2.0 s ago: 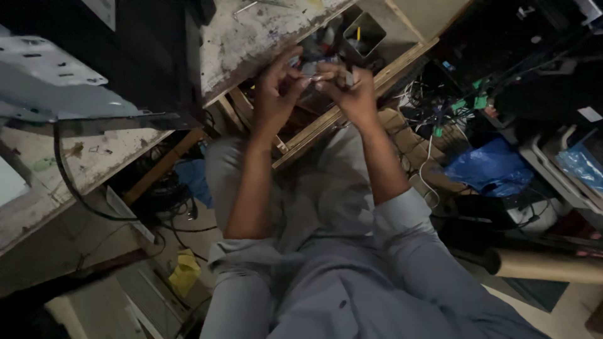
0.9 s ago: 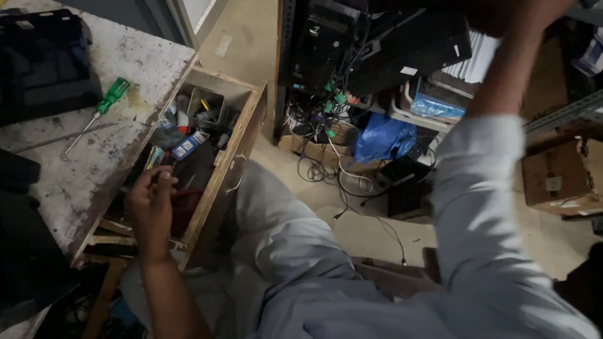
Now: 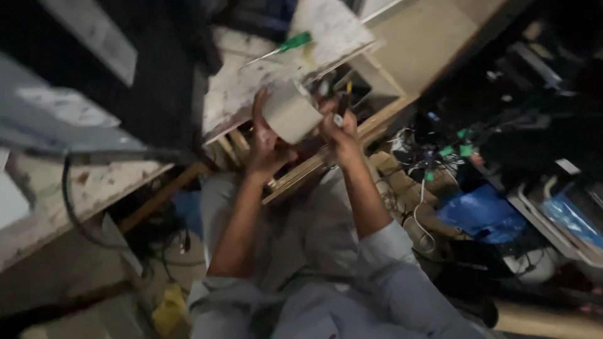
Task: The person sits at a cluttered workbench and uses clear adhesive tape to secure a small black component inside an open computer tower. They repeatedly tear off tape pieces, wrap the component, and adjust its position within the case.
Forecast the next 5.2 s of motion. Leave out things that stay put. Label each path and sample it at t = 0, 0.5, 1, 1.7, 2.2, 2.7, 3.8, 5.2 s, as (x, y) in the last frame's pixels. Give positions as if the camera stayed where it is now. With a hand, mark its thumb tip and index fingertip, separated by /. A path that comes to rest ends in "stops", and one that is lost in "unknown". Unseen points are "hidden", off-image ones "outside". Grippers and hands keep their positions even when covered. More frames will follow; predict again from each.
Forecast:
roll of clear tape: (291, 111) (278, 108) (285, 112) (286, 118) (292, 110) stops
white-handled blade: (339, 115) (336, 97) (317, 120) (331, 96) (323, 105) (324, 106) (315, 112) (329, 117)
left hand: (293, 152)/(258, 92) (283, 137)/(250, 85) (284, 142)/(266, 94) (279, 144)/(278, 112) (289, 136)/(267, 92) (287, 129)/(268, 90) (284, 126)/(277, 110) (289, 126)/(279, 109)
right hand: (327, 118)/(326, 111) (337, 96)/(318, 95) (313, 126)/(309, 114) (332, 107)/(330, 94) (326, 109)/(322, 103) (323, 110)/(321, 96) (322, 121)/(318, 107) (298, 120)/(311, 113)

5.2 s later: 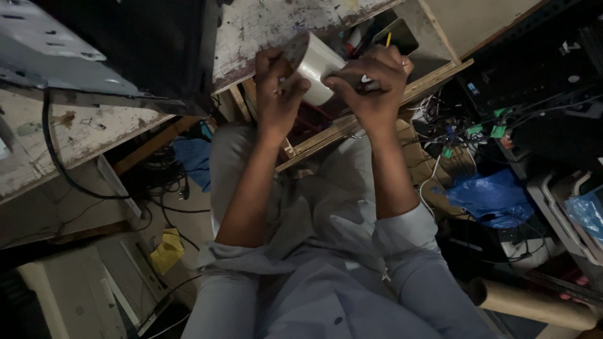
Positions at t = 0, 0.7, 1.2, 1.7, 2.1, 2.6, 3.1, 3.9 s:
roll of clear tape: (315, 68) (317, 60) (320, 40) (324, 41) (329, 46) (327, 48) (332, 49) (321, 39)
white-handled blade: (364, 80) (375, 72) (369, 77) (372, 75) (371, 80) (367, 78) (374, 76) (364, 60)
left hand: (310, 86)/(299, 61) (299, 68)/(294, 47) (313, 69)/(290, 36) (325, 63)/(320, 34) (326, 67)/(324, 26) (331, 70)/(332, 60) (327, 65)/(327, 22) (322, 62)/(319, 22)
right hand: (324, 80)/(341, 73) (351, 79)/(358, 54) (336, 71)/(341, 58) (338, 72)/(343, 60) (339, 77)/(343, 65) (340, 75)/(340, 62) (341, 71)/(342, 59) (338, 62)/(340, 51)

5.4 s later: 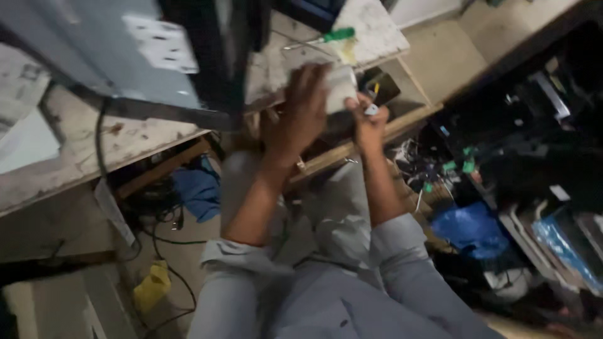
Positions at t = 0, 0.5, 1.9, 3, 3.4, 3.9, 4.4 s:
roll of clear tape: (335, 89) (338, 90) (335, 128) (323, 158) (324, 167) stops
white-handled blade: (372, 108) (372, 111) (362, 145) (332, 182) (349, 178) (384, 161) (372, 163)
left hand: (326, 97)/(329, 70) (339, 94)/(337, 88) (333, 104)/(334, 99) (328, 147)/(333, 137) (322, 143)/(332, 136) (332, 140)/(335, 132) (326, 139)/(336, 130)
right hand: (351, 104)/(355, 97) (346, 105)/(347, 97) (347, 140)/(345, 143) (321, 181)/(318, 181) (364, 175)/(342, 165) (379, 165)/(369, 156) (361, 171)/(358, 161)

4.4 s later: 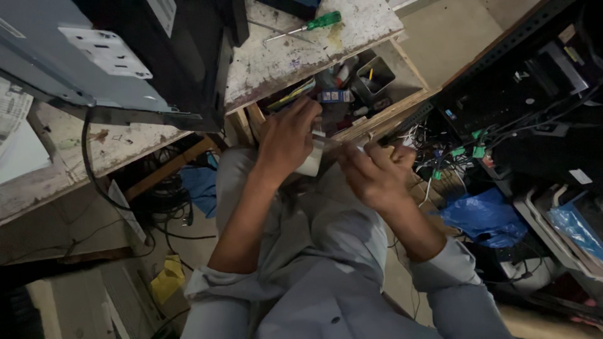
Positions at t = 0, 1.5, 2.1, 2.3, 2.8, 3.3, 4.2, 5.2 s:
roll of clear tape: (309, 153) (309, 156) (310, 156) (310, 156) (308, 157) (312, 159) (304, 48) (271, 49)
white-handled blade: (354, 147) (348, 136) (359, 126) (362, 123) (372, 110) (382, 96) (390, 92) (381, 92)
piece of clear tape: hidden hidden (332, 119) (326, 118) (327, 116) (342, 92) (346, 86) (334, 74)
left hand: (308, 125)/(316, 115) (313, 122)/(316, 113) (314, 119)/(314, 112) (314, 119)/(312, 113) (309, 115)/(311, 107) (327, 136)/(317, 118) (308, 17)/(297, 9) (244, 130)/(242, 129)
right hand: (344, 156)/(338, 145) (345, 151)/(337, 132) (349, 123)/(348, 114) (335, 124)/(334, 118) (340, 117)/(337, 114) (364, 97)/(364, 97) (372, 91)/(370, 95) (362, 90)/(362, 87)

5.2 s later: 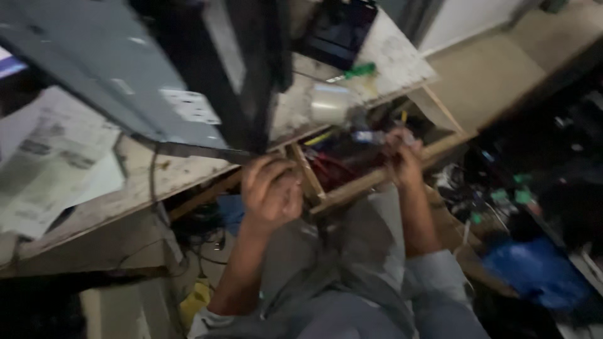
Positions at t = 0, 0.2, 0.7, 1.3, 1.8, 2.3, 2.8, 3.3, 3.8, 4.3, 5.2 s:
white-handled blade: (413, 143) (407, 130) outside outside outside outside outside (282, 11) (263, 29) (247, 28) (261, 37)
piece of clear tape: (369, 127) (369, 124) (249, 21) (199, 6) (197, 4) (193, 4) outside outside outside outside outside
small black component with metal tab: hidden outside (183, 34) (180, 36) (180, 36) (177, 37) (175, 34) (184, 42) (182, 34) stops
left hand: (294, 175)/(293, 174) (199, 147)/(194, 145) (208, 21)/outside (193, 28)/outside (197, 31)/outside (197, 28)/outside (193, 23)/outside (203, 27)/outside (213, 20)/outside (215, 26)/outside (207, 27)/outside
right hand: (395, 141)/(395, 139) (391, 133)/(392, 130) outside/(285, 10) outside outside (215, 2)/outside (208, 3)/outside (273, 20)/outside (282, 24)/outside (262, 30)/(261, 7) (274, 39)/(276, 15)

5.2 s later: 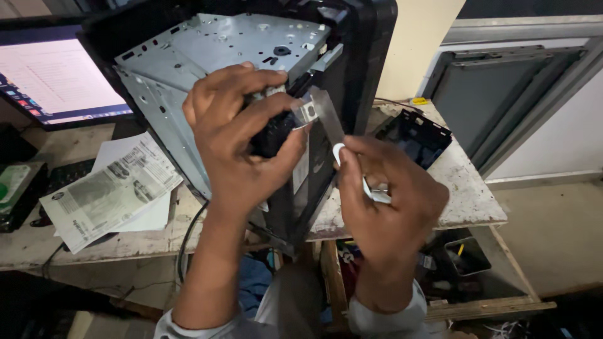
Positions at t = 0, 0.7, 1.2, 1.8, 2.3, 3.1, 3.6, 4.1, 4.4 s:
white-handled blade: (339, 148) (353, 147) (326, 181) (285, 186) (257, 200) (281, 205) (326, 208) (380, 145) (363, 137)
right hand: (349, 151)/(357, 137) (362, 151)/(378, 132) (278, 168)/(310, 117) (261, 181)/(304, 110) (222, 201)/(306, 116) (244, 186)/(298, 115) (288, 164)/(317, 120) (379, 165)/(375, 112) (371, 138)/(381, 121)

